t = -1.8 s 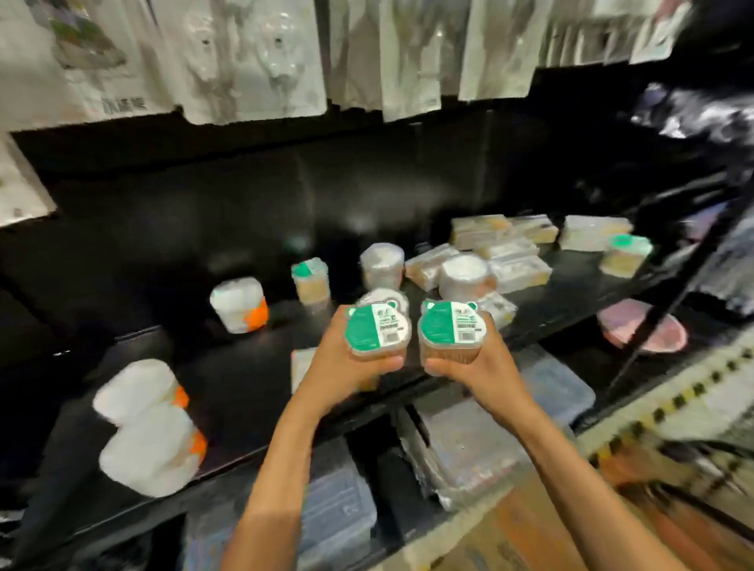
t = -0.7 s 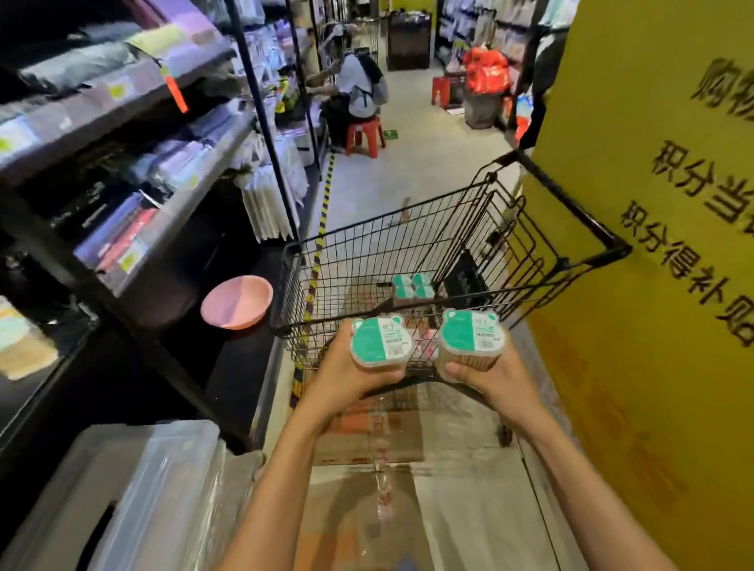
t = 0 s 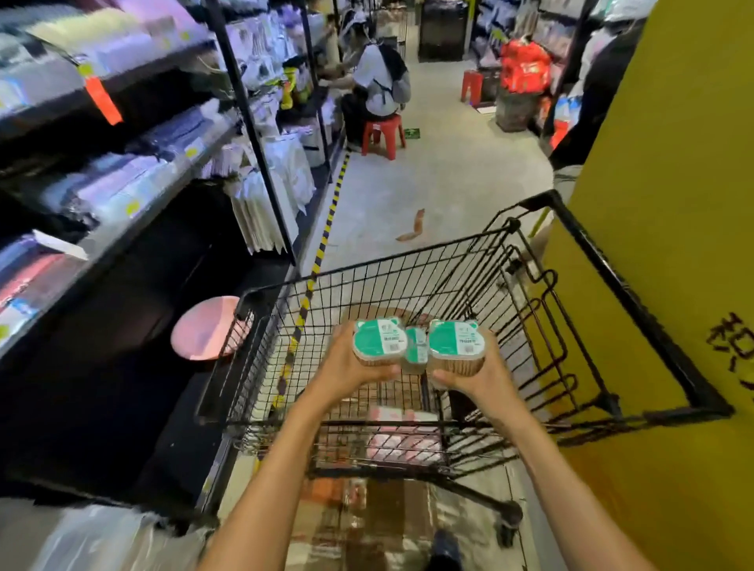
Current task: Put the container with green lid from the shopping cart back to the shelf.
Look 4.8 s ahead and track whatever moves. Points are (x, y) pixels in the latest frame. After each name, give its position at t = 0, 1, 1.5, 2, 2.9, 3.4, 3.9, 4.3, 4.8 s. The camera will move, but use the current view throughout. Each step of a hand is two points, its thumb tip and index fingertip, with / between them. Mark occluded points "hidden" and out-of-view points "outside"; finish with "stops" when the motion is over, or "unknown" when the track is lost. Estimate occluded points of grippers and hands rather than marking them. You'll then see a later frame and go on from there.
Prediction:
green-lidded toothpick container: (379, 343) (389, 338) (391, 317) (393, 318) (391, 302) hidden hidden hidden hidden
green-lidded toothpick container: (455, 346) (422, 345) (417, 326) (419, 323) (413, 301) hidden hidden hidden hidden
left hand: (403, 375)/(385, 331) (398, 359)/(386, 340) (399, 333)/(386, 317) (399, 334)/(385, 318) (312, 355)/(295, 349) outside unknown
right hand: (432, 380)/(456, 331) (409, 365)/(422, 348) (408, 341)/(422, 322) (411, 338)/(424, 320) (347, 343)/(339, 326) outside unknown

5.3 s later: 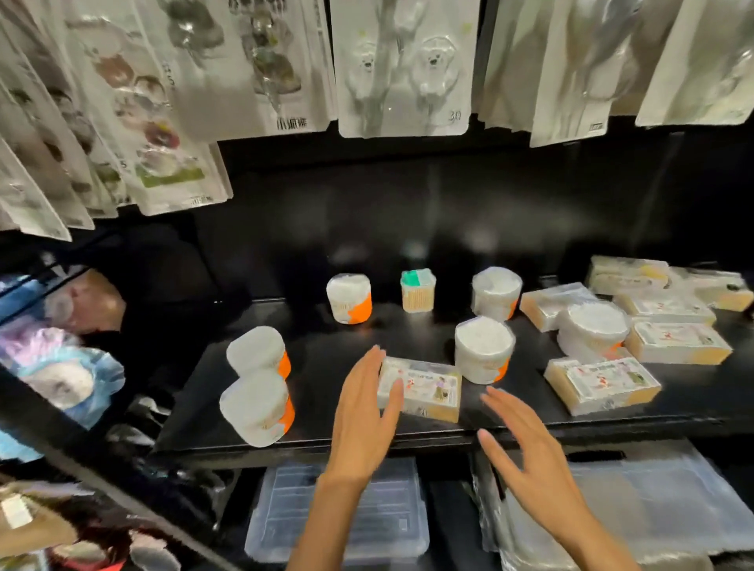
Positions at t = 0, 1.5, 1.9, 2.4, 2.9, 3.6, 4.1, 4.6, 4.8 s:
green-lidded toothpick container: (418, 290) (422, 292) (449, 275) (637, 277) outside outside outside outside outside
left hand: (399, 381)/(381, 344) (436, 304)/(416, 281) (472, 290)/(451, 263) (662, 309)/(637, 262) outside outside outside outside unknown
right hand: (477, 433)/(476, 393) (482, 418)/(479, 399) (488, 419)/(486, 400) (679, 385)/(671, 366) outside outside outside outside unknown

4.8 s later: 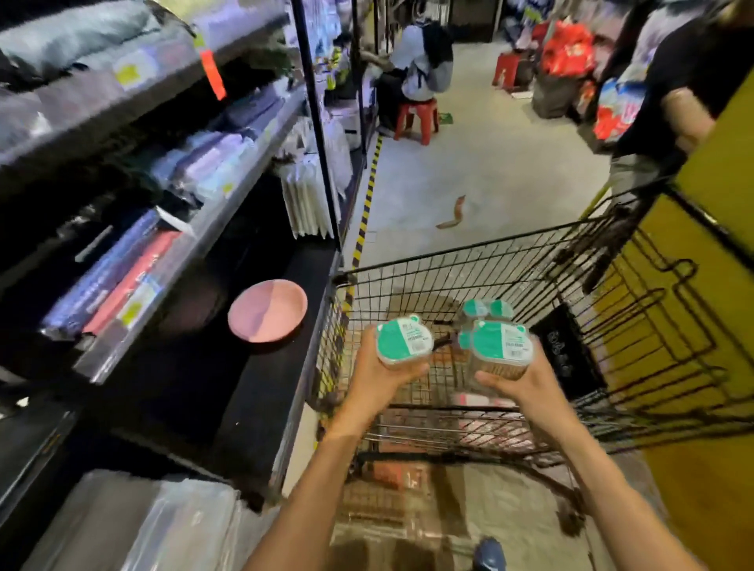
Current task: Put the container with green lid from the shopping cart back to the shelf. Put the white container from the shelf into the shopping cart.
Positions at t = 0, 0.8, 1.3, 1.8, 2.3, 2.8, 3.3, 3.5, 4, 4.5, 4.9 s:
green-lidded toothpick container: (403, 343) (478, 319) (476, 328) stops
green-lidded toothpick container: (501, 350) (514, 317) (504, 328) stops
left hand: (425, 377)/(400, 335) (487, 330)/(466, 306) (485, 337)/(472, 316) (482, 337)/(464, 319) (478, 339)/(465, 320) (472, 317)/(451, 301) (413, 358)/(383, 344) (436, 482)/(393, 463) outside unknown
right hand: (478, 382)/(496, 334) (507, 331)/(515, 309) (500, 340)/(505, 322) (502, 342)/(507, 324) (505, 345)/(507, 326) (501, 324)/(504, 304) (455, 326)/(431, 311) (478, 409)/(429, 391) outside unknown

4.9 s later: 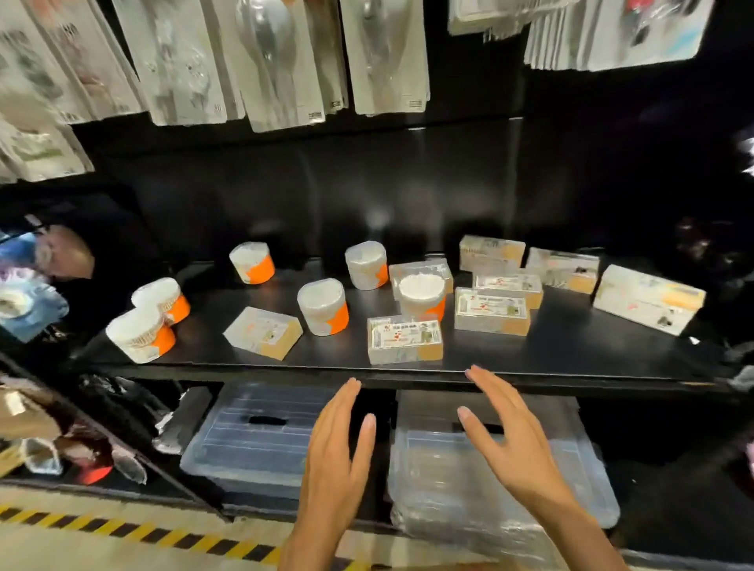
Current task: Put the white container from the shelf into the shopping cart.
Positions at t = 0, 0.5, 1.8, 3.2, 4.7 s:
white and orange cotton swab tub: (323, 306) (323, 306) (342, 305) outside outside
white and orange cotton swab tub: (422, 297) (422, 297) (422, 292) outside outside
left hand: (371, 412)/(360, 378) (341, 320)/(317, 298) (355, 321)/(336, 282) outside outside
right hand: (462, 413)/(463, 368) (415, 312)/(442, 280) (399, 304)/(428, 274) outside outside

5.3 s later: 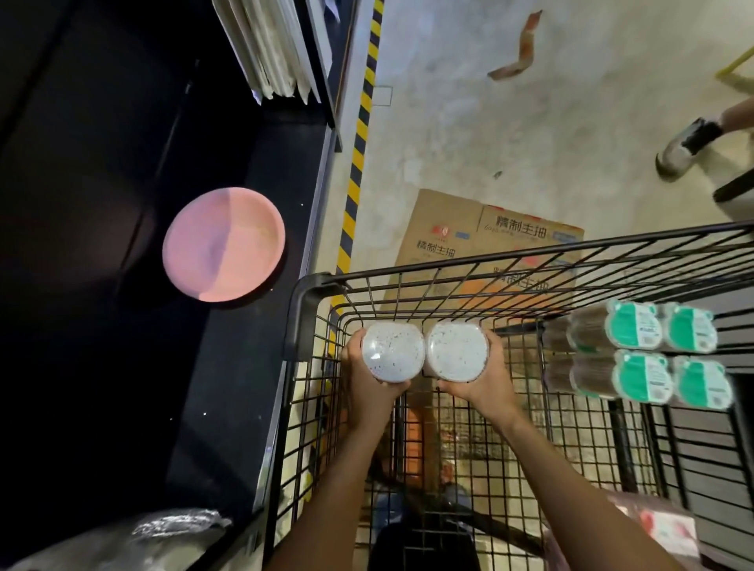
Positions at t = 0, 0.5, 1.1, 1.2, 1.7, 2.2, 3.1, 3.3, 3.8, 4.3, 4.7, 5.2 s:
left hand: (414, 383)/(368, 335) (412, 392)/(365, 342) (368, 513)/(327, 437) outside/(270, 540) unknown
right hand: (438, 390)/(474, 330) (446, 393)/(488, 338) (425, 512)/(424, 426) outside/(401, 519) unknown

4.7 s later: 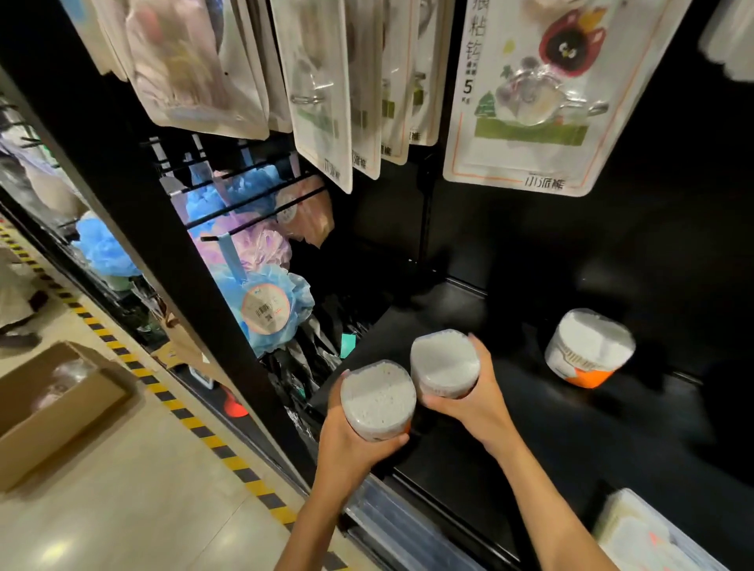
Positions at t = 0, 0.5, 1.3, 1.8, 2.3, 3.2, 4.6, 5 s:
white and orange cotton swab tub: (378, 401) (388, 386) outside hidden hidden hidden hidden hidden
white and orange cotton swab tub: (444, 365) (476, 383) hidden hidden hidden hidden hidden hidden
left hand: (411, 441)/(359, 372) (427, 422)/(401, 364) unknown
right hand: (422, 404)/(462, 337) (439, 401)/(474, 355) unknown

